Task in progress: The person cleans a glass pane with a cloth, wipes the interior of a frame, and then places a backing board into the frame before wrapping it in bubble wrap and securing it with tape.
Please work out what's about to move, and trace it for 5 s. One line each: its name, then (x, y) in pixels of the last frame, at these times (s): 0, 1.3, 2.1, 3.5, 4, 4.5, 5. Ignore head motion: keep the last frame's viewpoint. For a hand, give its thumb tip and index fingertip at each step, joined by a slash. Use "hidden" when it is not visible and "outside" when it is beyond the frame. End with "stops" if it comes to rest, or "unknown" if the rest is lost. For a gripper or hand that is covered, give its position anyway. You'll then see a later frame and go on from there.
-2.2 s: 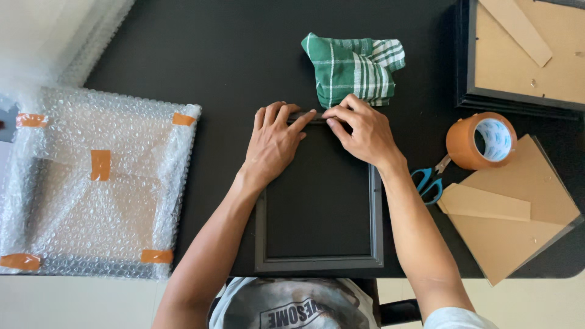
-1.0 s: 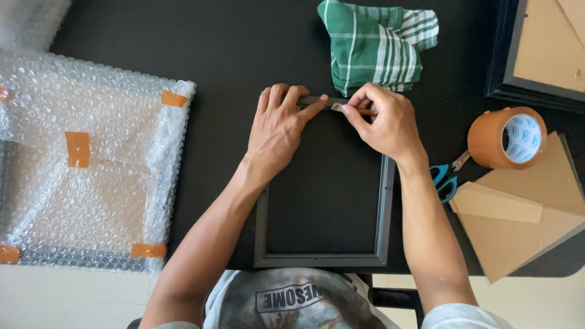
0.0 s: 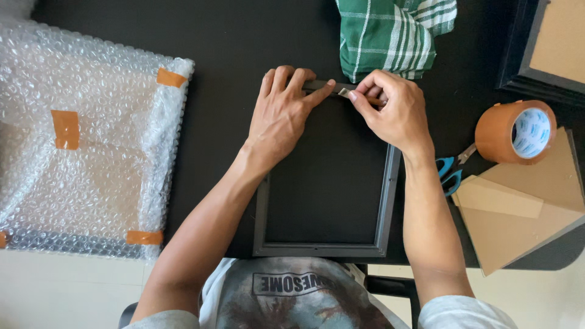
wooden-handled metal blade tool: (367, 100) (366, 100) (380, 98) (383, 121) stops
left hand: (301, 95)/(331, 86) (301, 95)/(330, 86) (306, 96)/(330, 87) (324, 112)/(326, 108) (321, 111)/(327, 109) stops
right hand: (352, 96)/(358, 97) (349, 98)/(357, 96) (362, 93)/(370, 91) (367, 119)/(372, 112) (363, 117)/(364, 119) (361, 114)/(365, 116) (367, 112)/(371, 109)

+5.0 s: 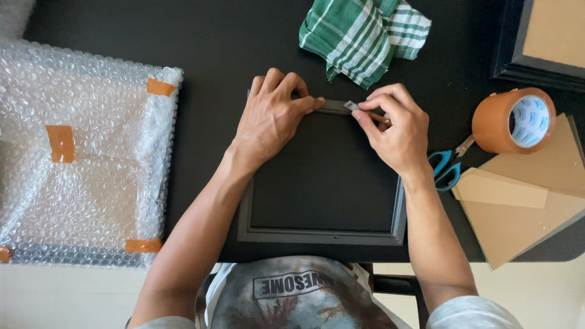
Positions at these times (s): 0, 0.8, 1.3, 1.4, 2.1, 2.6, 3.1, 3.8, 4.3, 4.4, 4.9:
left hand: (309, 107)/(315, 110) (310, 105)/(317, 108) (313, 100)/(321, 96) stops

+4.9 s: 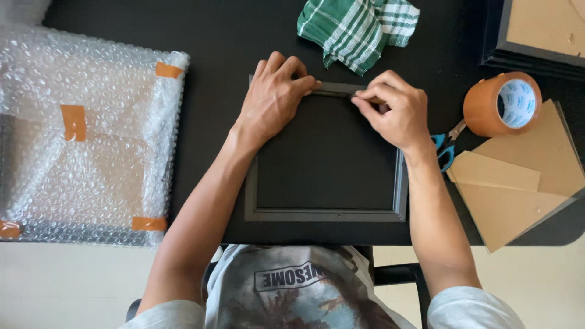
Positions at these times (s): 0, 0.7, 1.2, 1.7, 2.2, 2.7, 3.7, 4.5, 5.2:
wooden-handled metal blade tool: (374, 101) (403, 88) (391, 80) (368, 83) stops
left hand: (314, 84)/(315, 82) (256, 133)/(255, 115) (256, 176)/(239, 169) (319, 89)/(324, 78) (308, 79)/(324, 80) stops
right hand: (353, 96)/(361, 101) (392, 82)/(401, 80) (381, 72)/(384, 75) (353, 81)/(355, 76) (349, 82)/(354, 78) (349, 83)/(355, 82) stops

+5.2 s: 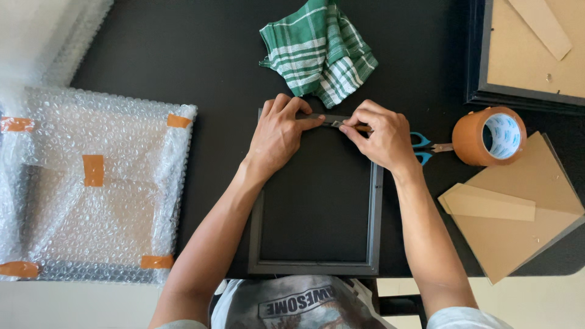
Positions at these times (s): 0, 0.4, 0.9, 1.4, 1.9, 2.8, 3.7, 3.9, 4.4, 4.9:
dark picture frame: (317, 194) (318, 194) (319, 196) (311, 192) (316, 207) (316, 205) (315, 205) stops
wooden-handled metal blade tool: (358, 128) (358, 129) (358, 131) (411, 135) (375, 142) (349, 151) (348, 152) (347, 153) (345, 156) (343, 157)
left hand: (305, 121)/(320, 125) (305, 122)/(322, 125) (310, 123)/(322, 128) (275, 122)/(290, 113) (243, 207)/(240, 185) (304, 148)/(302, 141) stops
right hand: (343, 127)/(348, 127) (342, 127)/(349, 130) (341, 127)/(347, 131) (395, 124)/(401, 123) (362, 134)/(366, 133) (334, 149)/(336, 147) (333, 151)/(336, 150) (331, 153)/(335, 153) (330, 152)/(336, 157) (330, 153)/(335, 158)

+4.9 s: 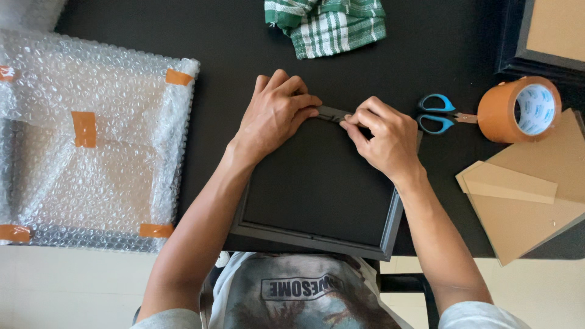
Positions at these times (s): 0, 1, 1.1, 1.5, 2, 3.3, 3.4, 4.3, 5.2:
dark picture frame: (322, 178) (324, 180) (326, 179) (324, 170) (324, 171) (323, 170) (322, 170) (436, 186) outside
wooden-handled metal blade tool: (360, 123) (380, 118) (394, 108) (440, 90) (426, 88) (441, 83) stops
left hand: (317, 113)/(316, 106) (317, 114)/(314, 106) (317, 114)/(315, 106) (302, 100)/(301, 90) (300, 103)/(298, 88) (296, 102)/(292, 91) (296, 102)/(292, 91) (434, 83)/(444, 17) outside
right hand: (345, 120)/(350, 125) (365, 111)/(368, 112) (380, 101)/(382, 99) (438, 80)/(438, 69) (428, 88)/(426, 74) (382, 104)/(382, 94) (381, 107)/(382, 94) (542, 171)/(551, 164) outside

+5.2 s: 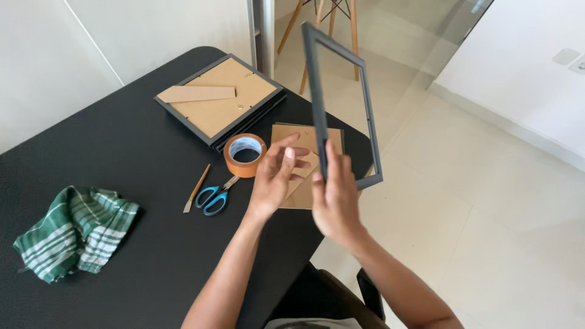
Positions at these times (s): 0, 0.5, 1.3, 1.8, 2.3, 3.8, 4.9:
dark picture frame: (344, 110) (321, 151) (315, 165) (312, 165) (310, 165) (304, 171) (304, 171)
left hand: (292, 148)/(299, 136) (285, 153)/(286, 153) (280, 165)/(275, 166) (273, 171)/(267, 170) (274, 171)/(266, 175) (147, 258)/(146, 257) (142, 284)/(141, 280)
right hand: (319, 174)/(329, 139) (330, 167)/(341, 141) (353, 185)/(362, 175) (352, 181)/(359, 171) (350, 181)/(357, 171) (168, 269)/(157, 257) (147, 285)/(141, 280)

